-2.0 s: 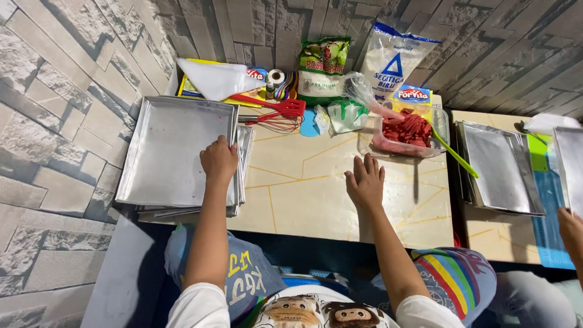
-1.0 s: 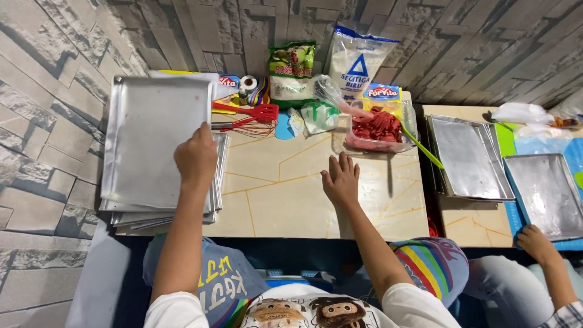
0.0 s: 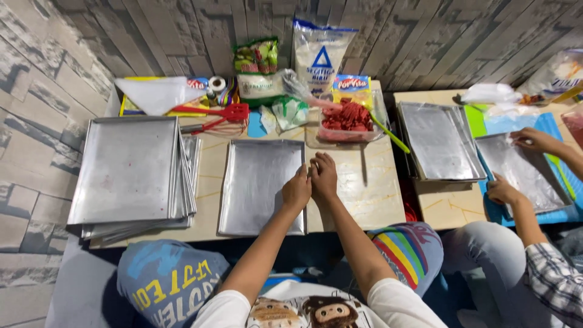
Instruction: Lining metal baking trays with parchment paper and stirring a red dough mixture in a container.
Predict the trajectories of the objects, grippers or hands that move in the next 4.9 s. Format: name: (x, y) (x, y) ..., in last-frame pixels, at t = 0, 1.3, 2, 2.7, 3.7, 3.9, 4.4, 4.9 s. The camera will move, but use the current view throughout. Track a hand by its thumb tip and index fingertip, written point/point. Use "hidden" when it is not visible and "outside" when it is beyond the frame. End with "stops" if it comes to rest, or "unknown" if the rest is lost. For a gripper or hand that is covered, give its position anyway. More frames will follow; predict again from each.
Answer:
small crumpled greasy paper wad: (268, 119) (268, 119) (284, 119) hidden hidden hidden (312, 156) (312, 156)
left hand: (310, 180)/(304, 166) (219, 184)/(216, 166) (220, 189)/(221, 167) (230, 187)/(229, 171) stops
right hand: (312, 164)/(311, 160) (282, 133)/(277, 126) (297, 126)/(293, 116) (315, 156)/(311, 153) (302, 155)/(303, 154) (300, 140)/(301, 137) (277, 129)/(274, 125) (264, 127)/(264, 117)

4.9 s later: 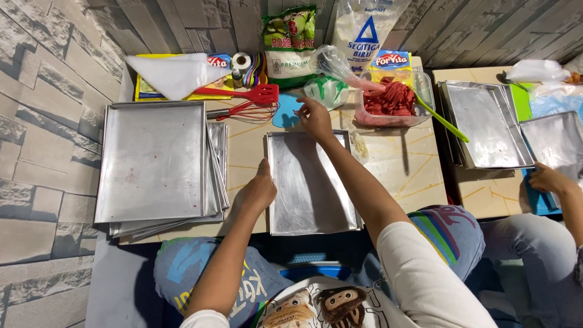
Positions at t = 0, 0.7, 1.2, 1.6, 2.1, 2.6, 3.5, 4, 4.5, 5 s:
green and white tissue pack: (326, 91) (326, 91) (326, 91) (326, 91) (326, 91) (321, 94) (298, 179) (295, 173) (290, 170) (293, 166)
white paper sheets: hidden hidden hidden hidden hidden hidden hidden hidden (349, 135) (337, 174)
left hand: (269, 185)/(264, 162) (269, 185)/(264, 164) (267, 185)/(262, 165) (267, 187)/(263, 162) (266, 185)/(263, 163) (267, 184)/(263, 164) (276, 167)/(295, 164) (273, 167)/(289, 164) (264, 164)/(279, 161) (262, 165)/(275, 161)
right hand: (296, 112)/(296, 100) (300, 109)/(298, 107) (293, 109)/(294, 108) (283, 93)/(286, 91) (267, 96)/(267, 63) (336, 104)/(332, 96) (313, 172)/(307, 167) (313, 169)/(310, 167) (376, 123)/(376, 115) (324, 159)/(323, 155)

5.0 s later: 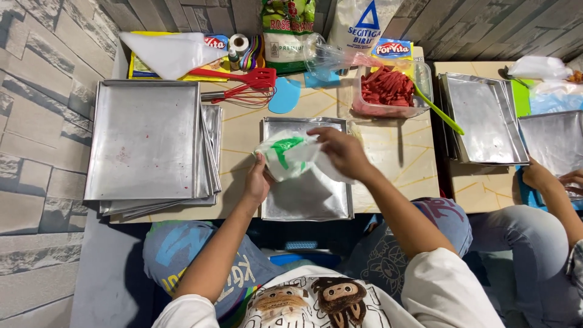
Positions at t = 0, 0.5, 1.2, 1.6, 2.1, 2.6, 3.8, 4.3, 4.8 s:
green and white tissue pack: (288, 154) (278, 153) (265, 146) (258, 144) (255, 138) (290, 162) (481, 192) (513, 94) (513, 94)
white paper sheets: (332, 164) (336, 172) (312, 161) (319, 98) (297, 81) (299, 87) stops
left hand: (258, 152)/(271, 148) (248, 147)/(261, 142) (236, 146)/(247, 138) (233, 143)/(243, 138) (224, 140)/(237, 136) (264, 150)/(279, 149) (374, 254)/(417, 247) unknown
right hand: (320, 148)/(319, 144) (304, 166)/(296, 143) (316, 155)/(307, 126) (315, 78)/(318, 72) (286, 64)/(293, 40) (302, 164)/(300, 136) (473, 199)/(491, 209) (407, 147)/(406, 138) (368, 145)/(365, 140)

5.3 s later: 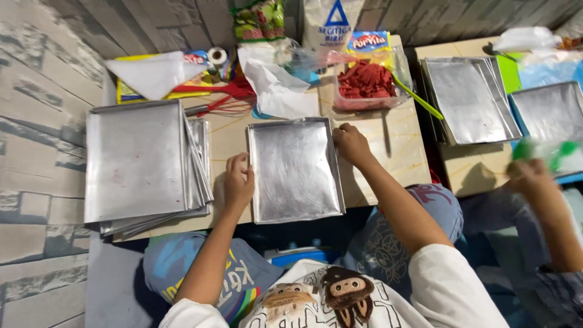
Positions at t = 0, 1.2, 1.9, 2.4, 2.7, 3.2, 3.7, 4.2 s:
small crumpled greasy paper wad: (337, 137) (275, 139) (265, 167) (323, 137) (318, 148) (318, 163) (313, 196) (284, 161)
right hand: (338, 144)/(335, 134) (272, 138)/(268, 134) (272, 163)/(262, 167) (324, 139)/(320, 133) (326, 147)/(319, 146) (328, 164)/(319, 167) (320, 200)/(311, 198) (289, 165)/(281, 161)

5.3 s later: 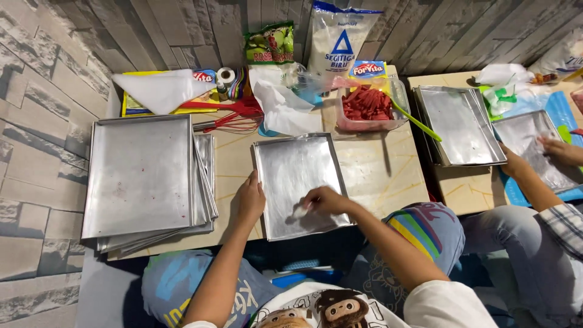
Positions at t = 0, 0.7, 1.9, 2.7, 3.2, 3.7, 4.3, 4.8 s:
small crumpled greasy paper wad: (304, 204) (347, 165) (300, 216) (286, 155) (279, 186) (313, 155) (292, 135) (256, 144)
right hand: (311, 207)/(305, 205) (345, 161)/(343, 153) (307, 223)/(308, 219) (295, 156)/(291, 155) (287, 187)/(281, 189) (319, 160)/(315, 158) (296, 139)/(294, 139) (259, 147)/(254, 146)

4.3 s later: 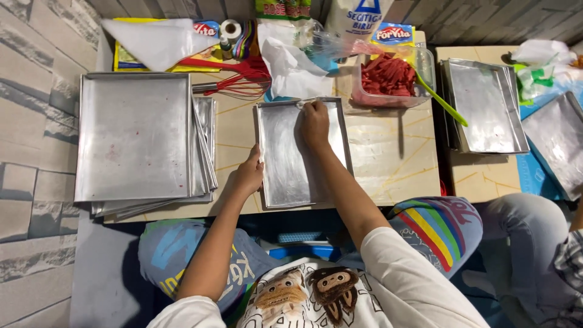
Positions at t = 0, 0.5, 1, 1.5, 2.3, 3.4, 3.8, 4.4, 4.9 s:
small crumpled greasy paper wad: (302, 105) (264, 112) (267, 156) (280, 197) (336, 160) (279, 192) (341, 164) (325, 161) (288, 126)
right hand: (307, 110)/(305, 110) (266, 115)/(261, 114) (272, 164)/(267, 164) (287, 201)/(282, 207) (344, 163)/(338, 164) (284, 197)/(279, 196) (353, 167)/(348, 165) (328, 169)/(325, 165) (292, 133)/(290, 131)

